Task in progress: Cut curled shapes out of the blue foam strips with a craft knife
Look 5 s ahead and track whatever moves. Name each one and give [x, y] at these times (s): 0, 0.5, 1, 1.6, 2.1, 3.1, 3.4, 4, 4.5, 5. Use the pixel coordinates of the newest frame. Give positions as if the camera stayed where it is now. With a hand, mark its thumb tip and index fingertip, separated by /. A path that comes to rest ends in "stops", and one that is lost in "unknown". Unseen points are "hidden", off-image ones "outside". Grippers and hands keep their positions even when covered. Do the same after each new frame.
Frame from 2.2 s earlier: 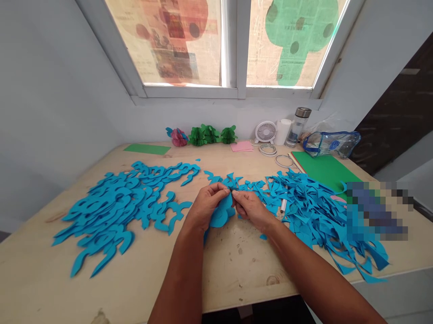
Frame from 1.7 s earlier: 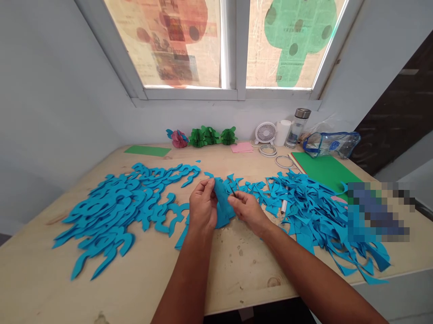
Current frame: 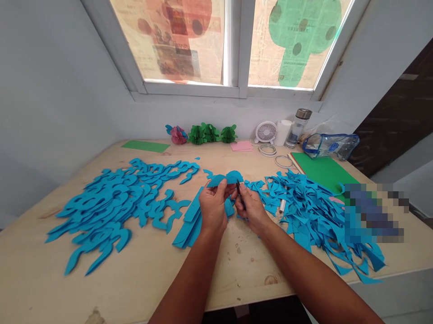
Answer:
right hand: [241, 183]/[232, 197] [241, 183]/[233, 198] [240, 184]/[233, 198] [239, 184]/[234, 199] [237, 185]/[234, 200] [235, 186]/[234, 201] [234, 186]/[234, 202] [234, 188]/[234, 204] stops

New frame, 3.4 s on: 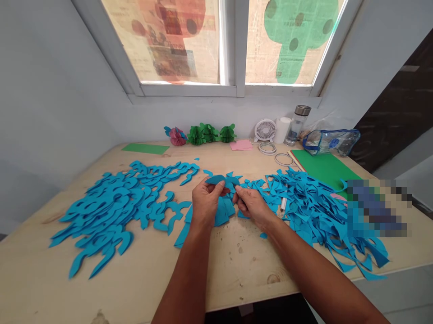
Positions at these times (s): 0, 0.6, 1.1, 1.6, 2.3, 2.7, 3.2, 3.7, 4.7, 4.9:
blue foam piece: [222, 181] [222, 181] [221, 181] [221, 182] [221, 182] [221, 183] [228, 179] stops
left hand: [227, 182]/[224, 182] [227, 184]/[224, 183] [227, 184]/[225, 184] [226, 183]/[224, 185] [226, 184]/[221, 187] [224, 184]/[218, 192] [230, 185]/[221, 185] [236, 185]/[226, 186] stops

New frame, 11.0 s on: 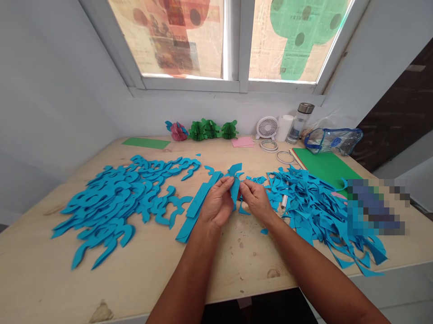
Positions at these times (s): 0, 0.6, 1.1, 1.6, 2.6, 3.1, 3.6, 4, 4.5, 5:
blue foam piece: [235, 181] [229, 184] [228, 181] [235, 176] [229, 174] [229, 177] stops
left hand: [235, 179]/[232, 180] [229, 181]/[224, 179] [227, 178]/[223, 175] [237, 179]/[230, 176] [230, 181]/[225, 182] [227, 182]/[224, 181] [228, 184]/[227, 183] stops
right hand: [239, 183]/[239, 197] [236, 185]/[236, 201] [235, 184]/[234, 200] [235, 186]/[238, 188] [240, 179]/[235, 190] [235, 182]/[232, 196] stops

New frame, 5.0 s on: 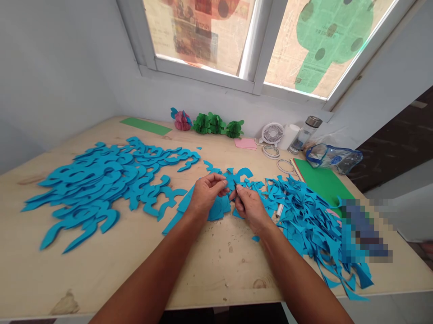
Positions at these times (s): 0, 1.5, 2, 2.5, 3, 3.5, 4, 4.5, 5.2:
right hand: [237, 185]/[230, 198] [235, 186]/[235, 203] [237, 185]/[234, 203] [237, 185]/[234, 203] [237, 185]/[234, 203] [236, 185]/[238, 205] [235, 185]/[237, 204] [235, 186]/[234, 201] [233, 187]/[231, 201]

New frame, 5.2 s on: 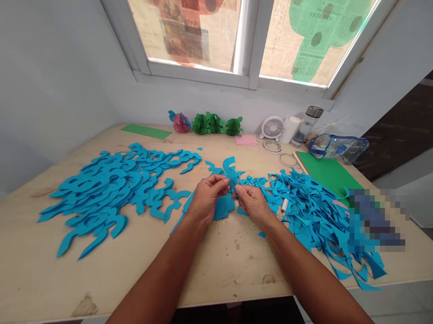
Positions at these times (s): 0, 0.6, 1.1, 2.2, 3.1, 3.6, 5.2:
blue foam piece: [231, 175] [229, 175] [230, 174] [227, 173] [221, 170] [224, 171] hidden
small black craft knife: [235, 191] [236, 190] [237, 190] [238, 188] [247, 181] [246, 181] hidden
left hand: [232, 182]/[228, 183] [232, 182]/[228, 184] [234, 182]/[229, 185] [235, 182]/[231, 184] [229, 180]/[224, 182] [228, 179]/[221, 177] [201, 196]/[199, 195]
right hand: [235, 184]/[234, 199] [236, 184]/[234, 198] [237, 184]/[235, 197] [238, 184]/[241, 199] [247, 177]/[241, 189] [247, 178]/[241, 188] unknown

